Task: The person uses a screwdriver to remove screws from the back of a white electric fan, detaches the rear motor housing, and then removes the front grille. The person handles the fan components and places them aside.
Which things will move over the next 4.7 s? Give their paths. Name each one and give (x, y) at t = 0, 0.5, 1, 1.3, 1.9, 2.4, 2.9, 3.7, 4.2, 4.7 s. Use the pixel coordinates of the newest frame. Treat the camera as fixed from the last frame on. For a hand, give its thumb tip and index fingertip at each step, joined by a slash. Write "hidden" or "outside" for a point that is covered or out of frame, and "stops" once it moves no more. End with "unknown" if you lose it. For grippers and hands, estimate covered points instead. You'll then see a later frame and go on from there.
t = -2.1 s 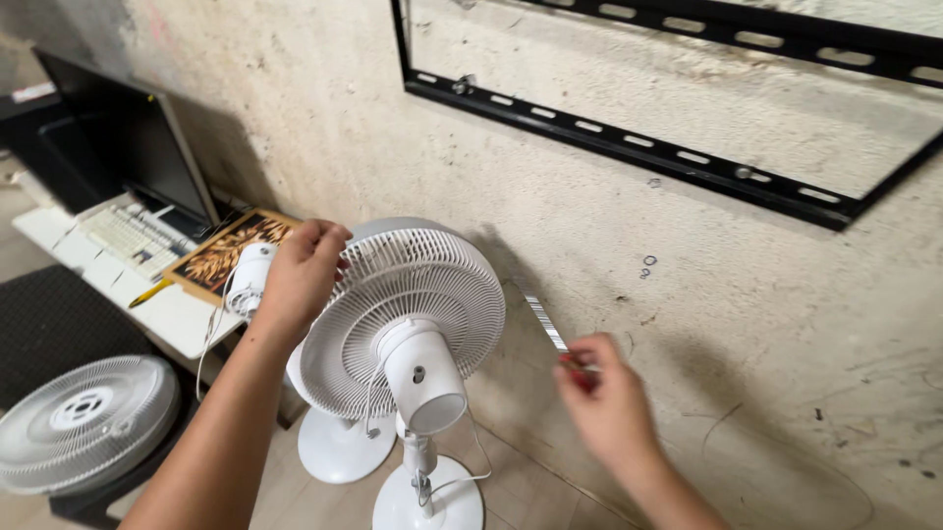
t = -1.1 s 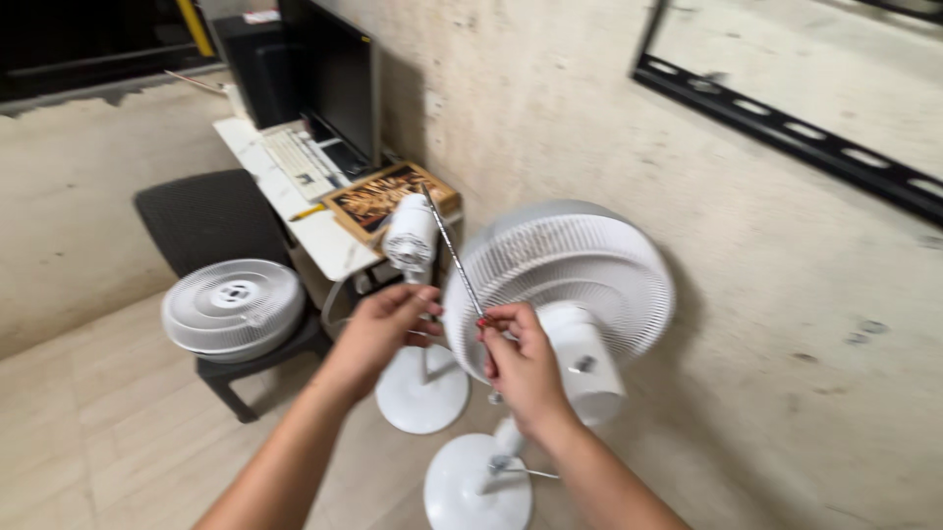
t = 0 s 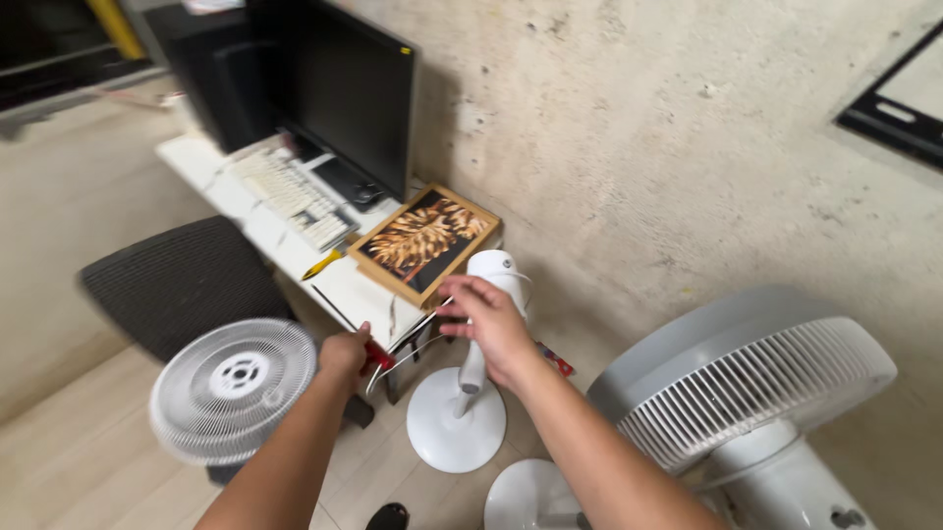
red-handled screwdriver: (355, 331) (373, 310) (386, 300) (383, 287) (395, 298) stops
gray front fan grille: (700, 342) (700, 342) (700, 342) (700, 342) (700, 342) (719, 352) (724, 363) (713, 360) (656, 354) (617, 319)
white pedestal fan with rear grille: (759, 434) (759, 434) (759, 434) (759, 434) (759, 434) (759, 434) (759, 434) (774, 435) (802, 466) (811, 472)
left hand: (368, 324)/(372, 342) (385, 308)/(387, 321) (395, 312)/(399, 323) (391, 290)/(391, 292) (623, 313)/(628, 311) (823, 334)/(759, 286) (850, 337)/(825, 302) (787, 306)/(757, 279) (667, 268)/(647, 261) (586, 231)/(580, 231)
right hand: (457, 287)/(444, 283) (424, 269)/(421, 269) (407, 275)/(405, 278) (423, 263)/(423, 262) (628, 308)/(630, 294) (884, 340)/(933, 333) (855, 347)/(887, 335) (882, 358)/(904, 346) (927, 402)/(930, 375) outside

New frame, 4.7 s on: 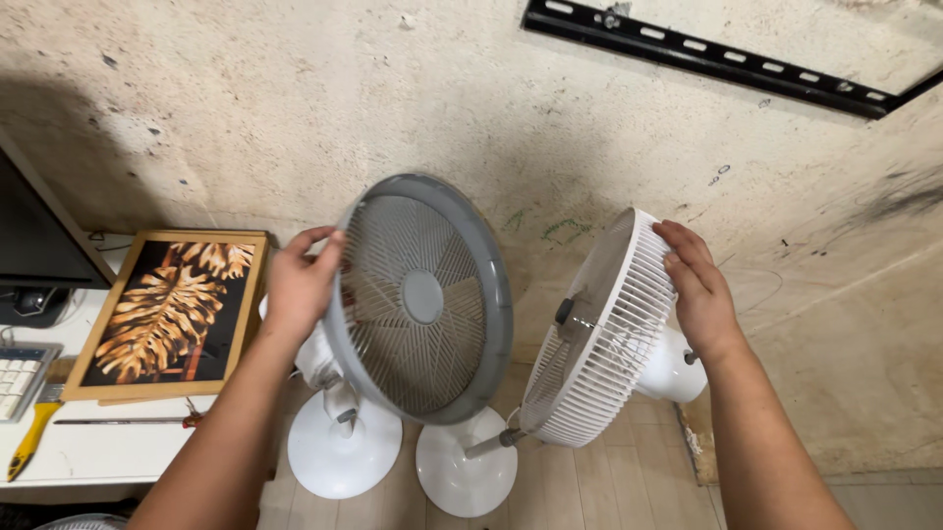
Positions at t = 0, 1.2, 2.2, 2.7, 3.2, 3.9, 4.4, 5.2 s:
gray front fan grille: (421, 297) (104, 363) outside outside outside outside outside outside
white pedestal fan with rear grille: (611, 336) (593, 318) stops
left hand: (339, 237)/(334, 235) outside unknown
right hand: (669, 258)/(653, 231) (294, 350)/(293, 349) outside outside (34, 382)/(38, 375) (67, 345)/(80, 347) (172, 356)/(203, 350) outside

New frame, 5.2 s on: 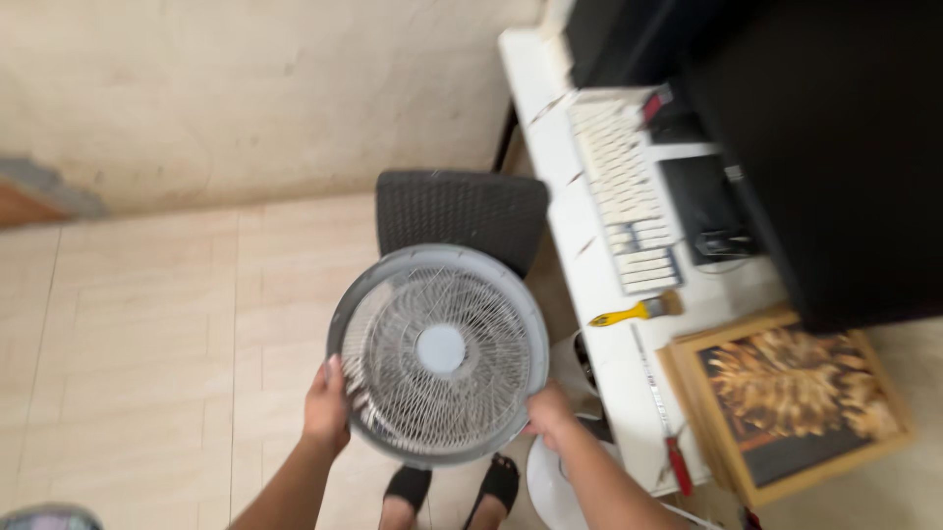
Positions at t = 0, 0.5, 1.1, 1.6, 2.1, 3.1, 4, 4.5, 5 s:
gray front fan grille: (441, 350) (431, 351) (429, 345) (454, 334) stops
left hand: (333, 359)/(345, 354) (340, 346)/(344, 347) (373, 339)/(359, 316) (467, 351)/(466, 324) outside outside outside outside outside
right hand: (527, 391)/(520, 378) (505, 385)/(505, 378) (507, 346)/(524, 331) (524, 340)/(529, 308) outside outside outside outside outside

